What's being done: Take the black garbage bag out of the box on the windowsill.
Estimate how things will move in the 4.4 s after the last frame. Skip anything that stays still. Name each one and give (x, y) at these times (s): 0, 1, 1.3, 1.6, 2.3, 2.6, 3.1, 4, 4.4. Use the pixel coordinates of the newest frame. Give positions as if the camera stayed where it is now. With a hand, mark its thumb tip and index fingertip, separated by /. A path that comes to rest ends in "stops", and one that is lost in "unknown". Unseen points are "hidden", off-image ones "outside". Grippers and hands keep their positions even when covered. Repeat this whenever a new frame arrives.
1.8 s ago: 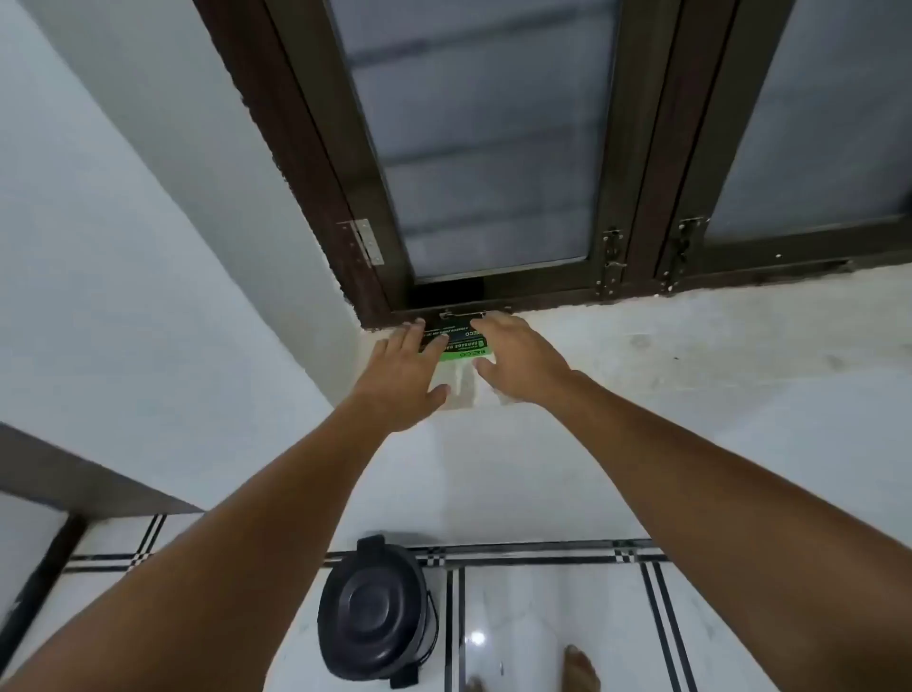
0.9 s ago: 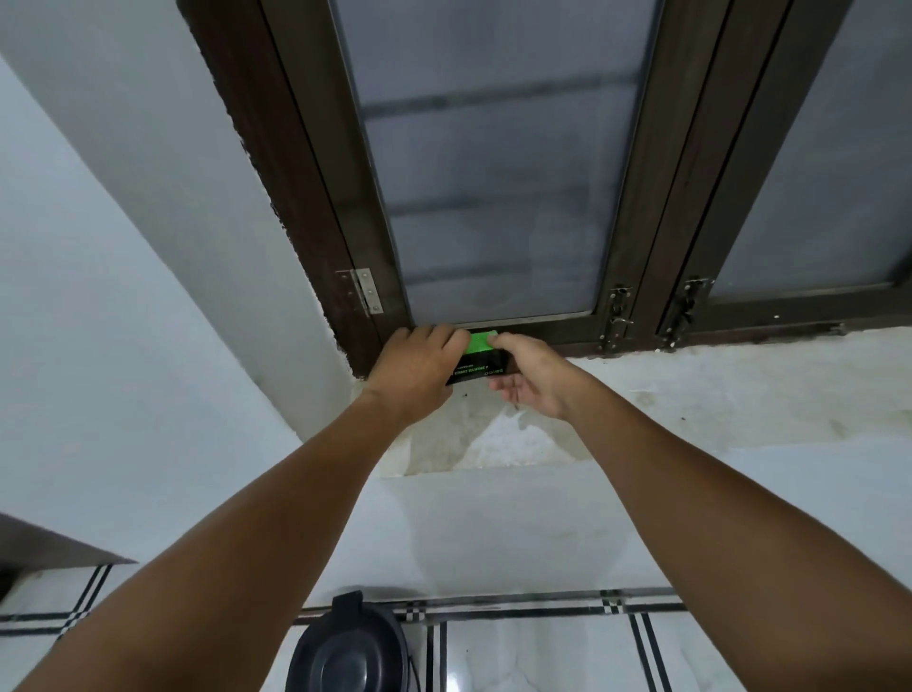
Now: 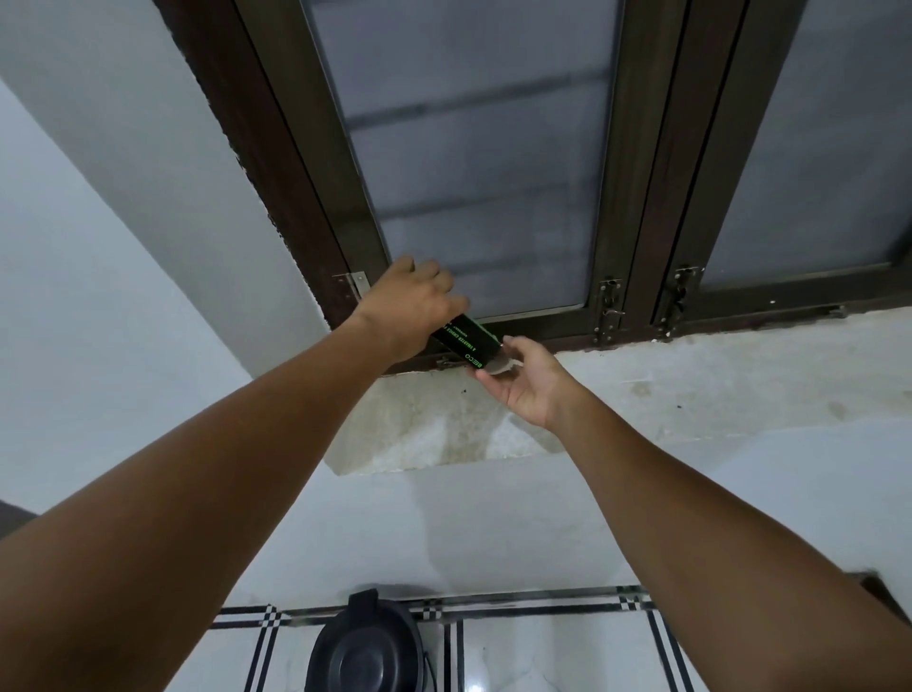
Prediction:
green and black garbage bag box: (462, 337) (440, 346) (433, 368) (422, 385) (399, 381) stops
roll of black garbage bags: hidden hidden (508, 361) (508, 335) (442, 320) (444, 325) (443, 333) (415, 361) (423, 353)
black garbage bag: hidden hidden hidden hidden hidden (484, 329) (476, 352) stops
left hand: (428, 319)/(457, 299) (417, 361)/(424, 329) (418, 389)/(419, 361) (418, 413)/(421, 372) (452, 325)/(462, 327) (456, 338)/(465, 334) (454, 334)/(463, 339) (445, 359)/(432, 328) (447, 349)/(435, 318)
right hand: (499, 342)/(487, 351) (483, 362)/(478, 365) (545, 332)/(540, 341) (552, 321)/(544, 331) (465, 279)/(464, 318) (489, 311)/(483, 318) (457, 312)/(461, 322) (490, 304)/(484, 321) (482, 343)/(492, 347)

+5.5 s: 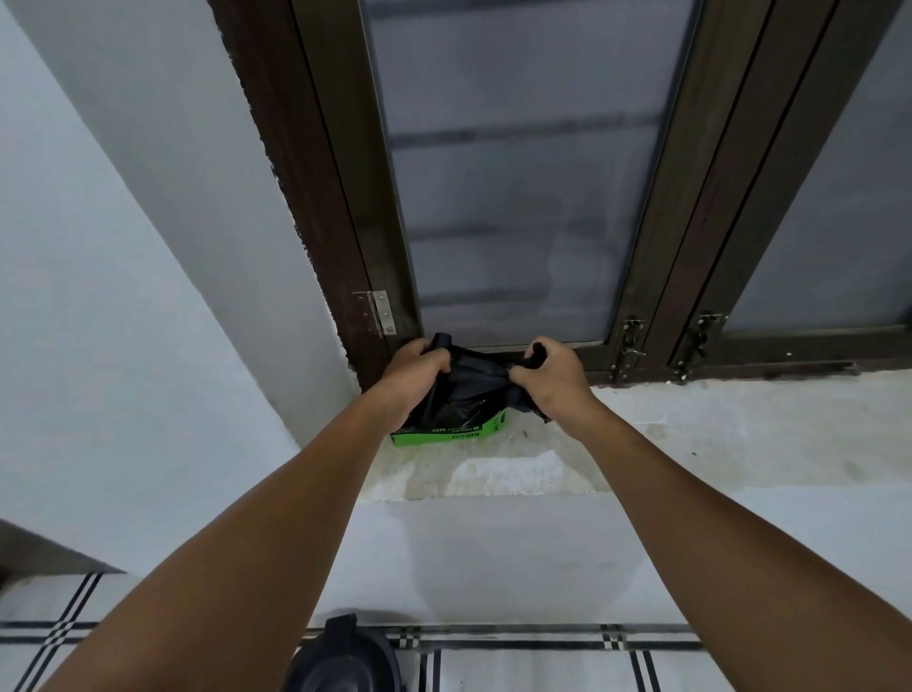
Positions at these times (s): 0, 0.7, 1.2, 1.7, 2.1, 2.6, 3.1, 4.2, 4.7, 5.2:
roll of black garbage bags: (432, 377) (436, 375) (441, 373) (458, 383) (453, 391) (470, 378) (459, 348) (444, 367) (444, 368) (452, 382)
black garbage bag: (484, 384) (486, 389) (491, 381) (501, 389) (497, 392) (502, 375) (495, 357) (503, 388) (524, 367) (531, 401)
left hand: (447, 364)/(454, 360) (449, 359)/(455, 363) (457, 357)/(462, 363) (473, 369)/(475, 368) (475, 338)/(488, 367) (467, 323)/(484, 350) (460, 320)/(481, 351) (452, 311)/(451, 345) (421, 336)/(442, 345) (445, 331)/(447, 348)
right hand: (518, 370)/(531, 367) (489, 378)/(505, 378) (520, 367)/(515, 354) (488, 356)/(494, 365) (489, 356)/(486, 362) (493, 339)/(490, 342) (493, 340)/(493, 342) (476, 364)/(476, 374) (524, 335)/(519, 345) (524, 366)/(531, 384)

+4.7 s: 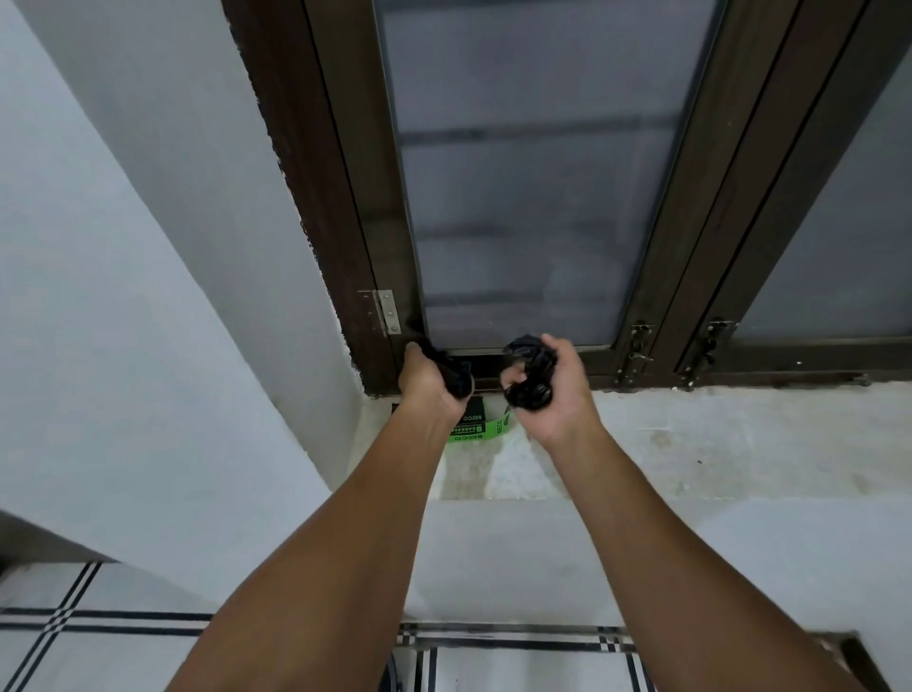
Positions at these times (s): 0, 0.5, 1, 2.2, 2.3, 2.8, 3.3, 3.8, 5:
green and black garbage bag box: (462, 425) (462, 425) (462, 425) (448, 415) (447, 416) (469, 396) (465, 382) (470, 386) (466, 391)
roll of black garbage bags: (447, 370) (455, 383) (465, 395) (522, 388) (513, 399) (510, 386) hidden hidden hidden
black garbage bag: (530, 372) (537, 405) (546, 430) (600, 416) stops
left hand: (425, 337)/(446, 345) (450, 332)/(451, 349) (485, 348)/(483, 368) (454, 436)/(446, 392) (447, 431)/(445, 395) (476, 422)/(464, 380) (467, 412)/(451, 375) (461, 410)/(451, 370) (462, 416)/(452, 367)
right hand: (530, 338)/(525, 348) (529, 370)/(536, 387) (537, 411)/(559, 389) (540, 376)/(538, 377) (530, 386)/(528, 387) (513, 380)/(519, 374) (537, 371)/(522, 366) (512, 361)/(508, 370) (505, 362)/(500, 377)

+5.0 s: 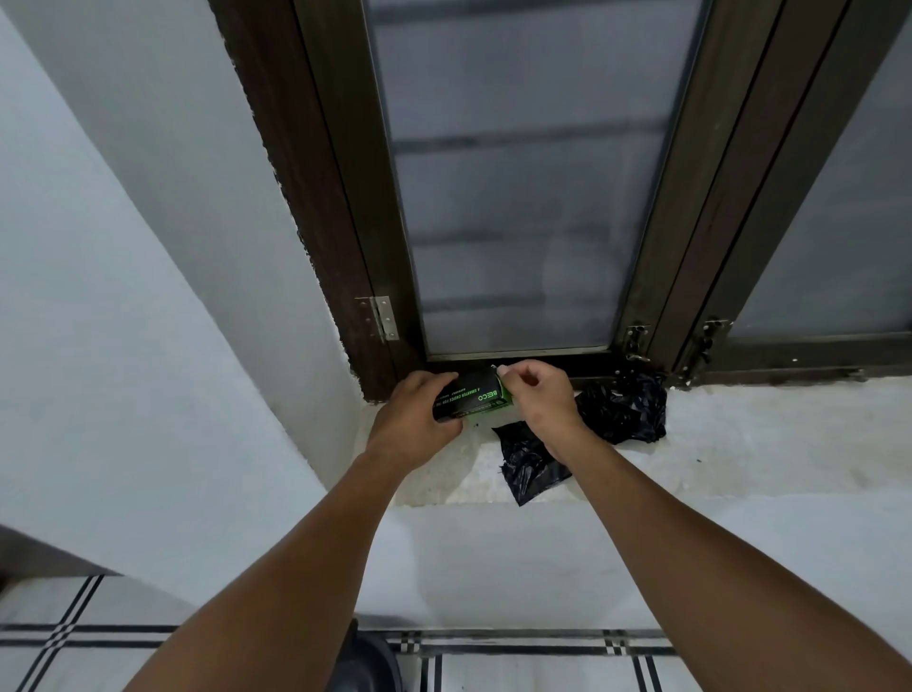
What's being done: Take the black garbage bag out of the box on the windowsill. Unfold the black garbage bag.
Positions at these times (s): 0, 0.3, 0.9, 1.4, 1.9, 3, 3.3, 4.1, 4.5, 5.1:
green and black garbage bag box: (465, 395) (448, 404) (452, 415) (442, 424) stops
black garbage bag: (590, 419) (590, 419) (590, 419) (572, 448) (623, 433) outside outside hidden hidden hidden
left hand: (461, 420)/(450, 371) (436, 427)/(432, 376) (442, 423)/(431, 384) (523, 410)/(520, 396) (568, 452)/(561, 440) (231, 634)/(253, 622) outside outside outside outside
right hand: (503, 365)/(499, 381) (494, 373)/(480, 387) (504, 384)/(489, 402) (591, 377)/(588, 373) (601, 426)/(602, 421) (327, 679)/(360, 658) outside outside outside outside

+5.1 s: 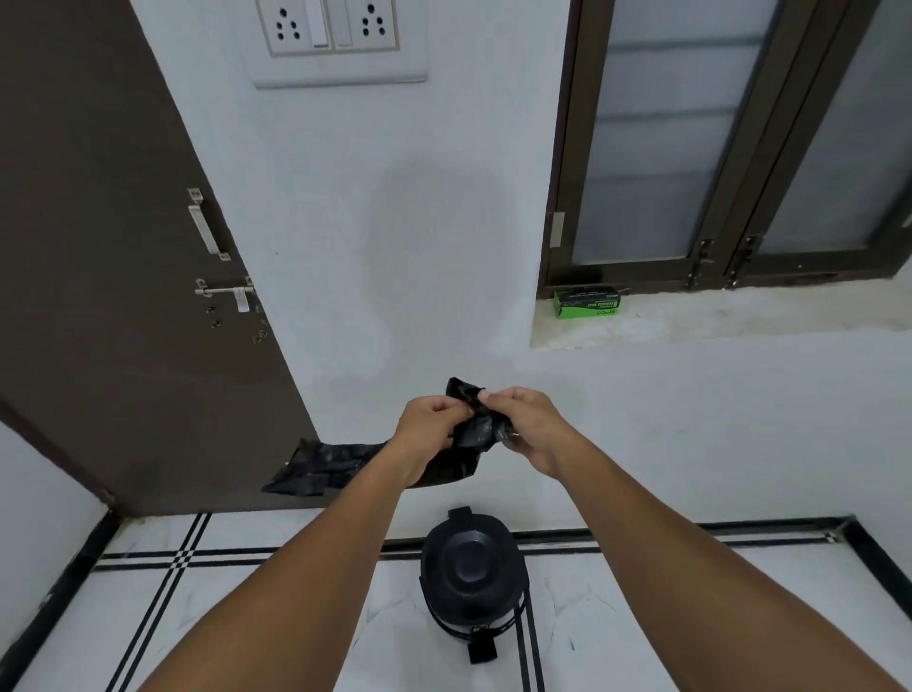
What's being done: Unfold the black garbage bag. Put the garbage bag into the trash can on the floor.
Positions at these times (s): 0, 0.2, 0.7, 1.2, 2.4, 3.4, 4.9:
black garbage bag: (446, 448) (446, 427) (450, 442) (453, 474) (483, 425) (494, 450) (455, 534)
left hand: (469, 411)/(471, 418) (434, 404)/(436, 415) (444, 402)/(447, 392) (453, 422)/(458, 416) (411, 438)/(421, 415) (415, 451)/(436, 448) (419, 550)/(433, 546)
right hand: (480, 395)/(490, 406) (522, 382)/(528, 390) (469, 396)/(484, 415) (474, 439)/(473, 393) (532, 400)/(544, 417) (531, 419)/(547, 426) (490, 529)/(477, 523)

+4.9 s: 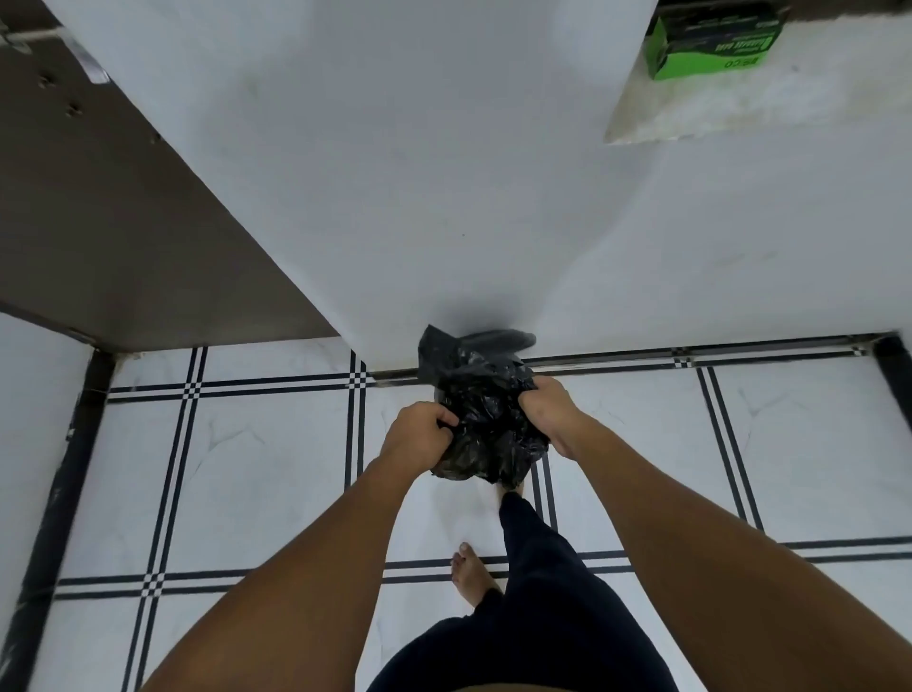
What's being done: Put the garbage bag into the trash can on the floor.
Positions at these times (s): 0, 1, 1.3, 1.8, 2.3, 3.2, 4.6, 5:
black garbage bag: (483, 410) (526, 422) (512, 420) (484, 427) (484, 432) (487, 416) (483, 396) (488, 398)
left hand: (439, 428)/(456, 420) (497, 442)/(498, 450) (477, 426)/(479, 432) (463, 450)/(449, 424) (432, 454)/(425, 420) (430, 399)/(432, 397) (433, 371)/(432, 371) (480, 412)/(463, 392)
right hand: (528, 407)/(511, 395) (577, 420)/(571, 418) (556, 413)/(551, 409) (531, 423)/(524, 413) (549, 422)/(545, 414) (548, 407)/(551, 402) (513, 350)/(516, 349) (496, 390)/(504, 369)

